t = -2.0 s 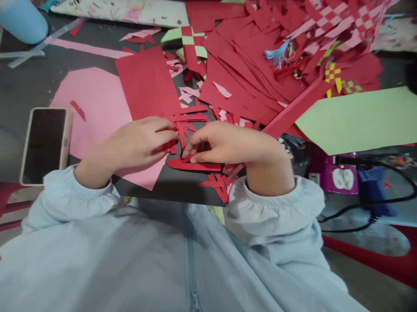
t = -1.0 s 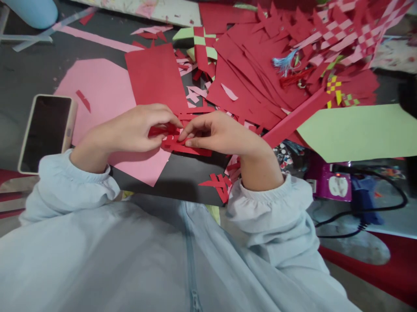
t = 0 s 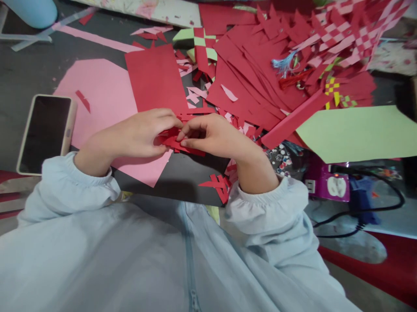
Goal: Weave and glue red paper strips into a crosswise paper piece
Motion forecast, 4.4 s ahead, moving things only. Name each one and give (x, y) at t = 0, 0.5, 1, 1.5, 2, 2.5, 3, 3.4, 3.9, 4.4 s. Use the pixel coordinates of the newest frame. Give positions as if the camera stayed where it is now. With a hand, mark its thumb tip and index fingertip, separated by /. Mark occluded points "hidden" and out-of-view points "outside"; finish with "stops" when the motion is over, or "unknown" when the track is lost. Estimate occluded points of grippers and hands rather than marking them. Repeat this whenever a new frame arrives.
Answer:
red paper strip: (182, 146) (181, 141) (178, 136) (175, 132) (176, 131) (173, 133) (172, 134) (172, 140) (174, 137) (176, 138)
left hand: (168, 144)/(181, 137) (172, 142)/(182, 135) (170, 143)/(182, 135) (158, 131)/(180, 134) (154, 141)/(178, 133) (164, 150)/(179, 134) (168, 147)/(179, 138) (169, 149)/(180, 137) (169, 145)/(183, 134) (169, 143)/(181, 133)
right hand: (183, 144)/(178, 145) (177, 146)/(183, 141) (183, 138)/(182, 141) (179, 137)/(177, 145) (187, 127)/(180, 136) (177, 136)/(175, 143) (183, 136)/(175, 144) (169, 151)/(176, 148) (185, 138)/(182, 146) (183, 141)/(181, 151)

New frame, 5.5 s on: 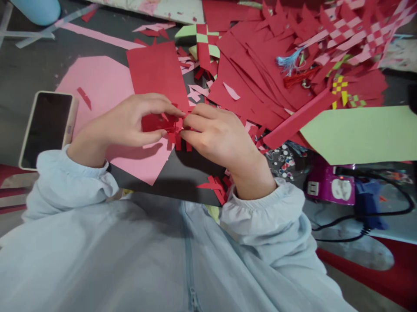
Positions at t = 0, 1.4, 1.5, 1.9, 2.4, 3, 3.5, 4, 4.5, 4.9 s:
woven red paper lattice: (178, 127) (177, 125) (177, 125) (179, 125) (181, 124) (185, 121) stops
red paper strip: (176, 133) (176, 134) (176, 135) (179, 135) (181, 133) (187, 130) (189, 126) stops
left hand: (165, 135)/(183, 122) (160, 138)/(145, 133) (163, 139)/(148, 136) (163, 141)/(156, 143) (174, 141)/(170, 141) (181, 141)/(172, 137) (185, 136)/(176, 132) (183, 129)/(176, 131) (180, 128)/(176, 130) (179, 128)/(176, 131)
right hand: (186, 127)/(185, 144) (187, 127)/(186, 142) (185, 129)/(184, 143) (193, 133)/(189, 133) (193, 131)/(189, 133) (203, 128)/(195, 129) (204, 120)/(194, 125) (197, 122)/(195, 117) (192, 142)/(195, 141) (196, 136)/(197, 145)

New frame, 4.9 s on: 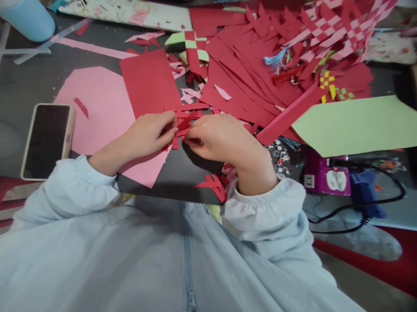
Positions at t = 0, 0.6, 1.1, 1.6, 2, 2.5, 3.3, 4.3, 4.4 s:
red paper strip: (183, 126) (184, 128) (186, 125) (184, 127) (182, 131) (177, 134) (177, 134) stops
left hand: (174, 131)/(172, 134) (173, 131)/(170, 134) (171, 132)/(171, 132) (172, 133)/(169, 133) (165, 142)/(172, 135) (152, 135)/(162, 127) (153, 141)/(147, 139) (153, 136)/(152, 136) (153, 135)/(151, 137)
right hand: (191, 138)/(193, 146) (188, 131)/(194, 139) (198, 120)/(203, 131) (192, 128)/(186, 132) (184, 148)/(187, 149) (193, 132)/(185, 133) (197, 131)/(191, 132) (196, 130)/(193, 129) (196, 130)/(193, 129)

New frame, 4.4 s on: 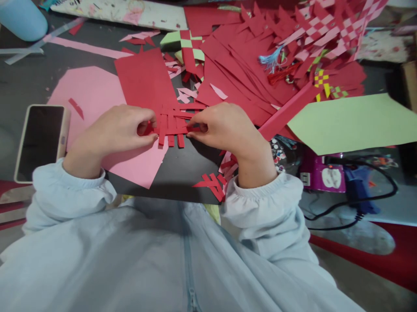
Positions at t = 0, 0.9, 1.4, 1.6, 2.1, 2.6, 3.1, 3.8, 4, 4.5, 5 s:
red paper strip: (173, 131) (173, 128) (172, 126) (172, 125) (170, 124) (172, 123) (176, 123) (178, 122) stops
left hand: (149, 136)/(148, 137) (152, 131)/(151, 134) (154, 128)/(152, 129) (155, 125)/(154, 123) (151, 119)/(153, 117) (159, 132)/(148, 141) (166, 132)/(161, 135) (167, 134)/(167, 134) (168, 136)/(169, 130) (169, 133)/(168, 131) (172, 128)/(168, 129)
right hand: (193, 130)/(190, 129) (194, 128)/(191, 130) (193, 128)/(192, 129) (192, 128)/(191, 129) (192, 127)/(191, 130) (195, 119)/(190, 130) (197, 119)/(193, 128) (193, 119)/(190, 122) (196, 117)/(191, 122) (196, 113)/(188, 106) (193, 121)/(189, 120)

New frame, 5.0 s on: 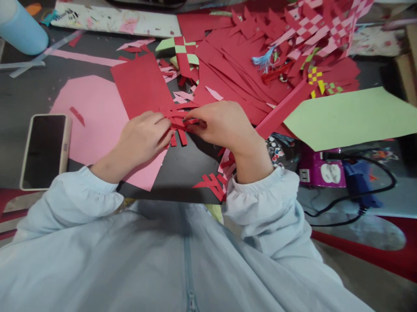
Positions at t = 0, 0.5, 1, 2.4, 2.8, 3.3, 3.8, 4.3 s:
left hand: (171, 131)/(166, 132) (171, 129)/(165, 131) (169, 126)/(165, 131) (172, 132)/(170, 128) (167, 134)/(166, 131) (169, 135)/(171, 129) (170, 136)/(163, 131) (175, 140)/(166, 130)
right hand: (190, 123)/(187, 122) (188, 118)/(187, 123) (186, 138)/(187, 132) (183, 124)/(180, 119) (186, 103)/(186, 105) (184, 111)/(182, 111) (182, 124)/(180, 126) (177, 141)/(183, 136)

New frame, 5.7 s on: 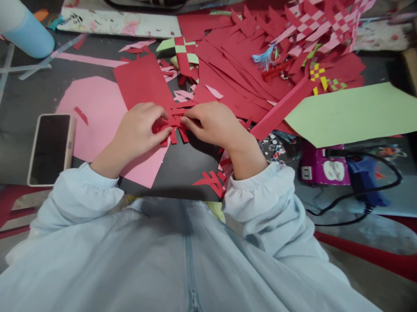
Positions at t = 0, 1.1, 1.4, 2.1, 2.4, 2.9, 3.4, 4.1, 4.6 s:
left hand: (168, 128)/(165, 124) (161, 119)/(159, 118) (161, 121)/(160, 120) (161, 123)/(161, 122) (161, 124)/(162, 123) (162, 126)/(162, 125) (164, 127)/(163, 126) (165, 134)/(165, 136) (168, 133)/(168, 131)
right hand: (183, 120)/(187, 130) (183, 119)/(183, 125) (186, 121)/(183, 124) (191, 121)/(184, 123) (190, 122)/(185, 124) (191, 123)/(185, 125) stops

